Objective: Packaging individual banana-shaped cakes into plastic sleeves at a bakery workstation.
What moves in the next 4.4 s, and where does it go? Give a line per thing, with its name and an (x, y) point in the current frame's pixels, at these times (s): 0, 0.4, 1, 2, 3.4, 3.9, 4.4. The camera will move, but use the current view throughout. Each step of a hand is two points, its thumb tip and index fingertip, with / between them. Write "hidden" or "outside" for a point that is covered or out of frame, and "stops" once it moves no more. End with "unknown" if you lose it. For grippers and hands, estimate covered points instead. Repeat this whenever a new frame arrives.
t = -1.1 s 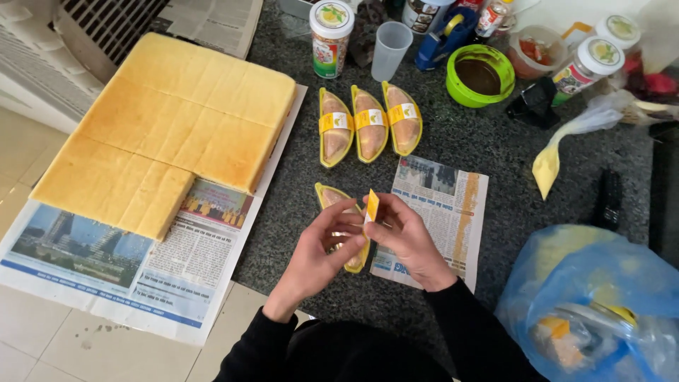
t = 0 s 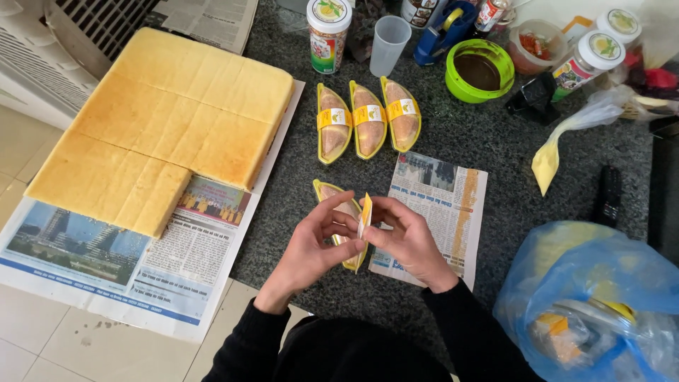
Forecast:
yellow and white paper label sleeve: (365, 215) (364, 222) (376, 216) (273, 215) (319, 212) (344, 223) (349, 226)
banana-shaped cake in yellow plastic case: (339, 223) (339, 223) (339, 223) (333, 220) (325, 232) (335, 231) (338, 232)
left hand: (364, 249)/(350, 194) (360, 237)/(342, 187) (381, 253)/(361, 186) (301, 229)/(243, 180) (319, 222)/(289, 168) (349, 232)/(320, 178) (354, 230)/(335, 187)
right hand: (364, 234)/(364, 201) (377, 229)/(372, 197) (384, 209)/(373, 212) (334, 222)/(356, 221) (352, 228)/(342, 212) (402, 209)/(363, 209) (396, 208)/(362, 214)

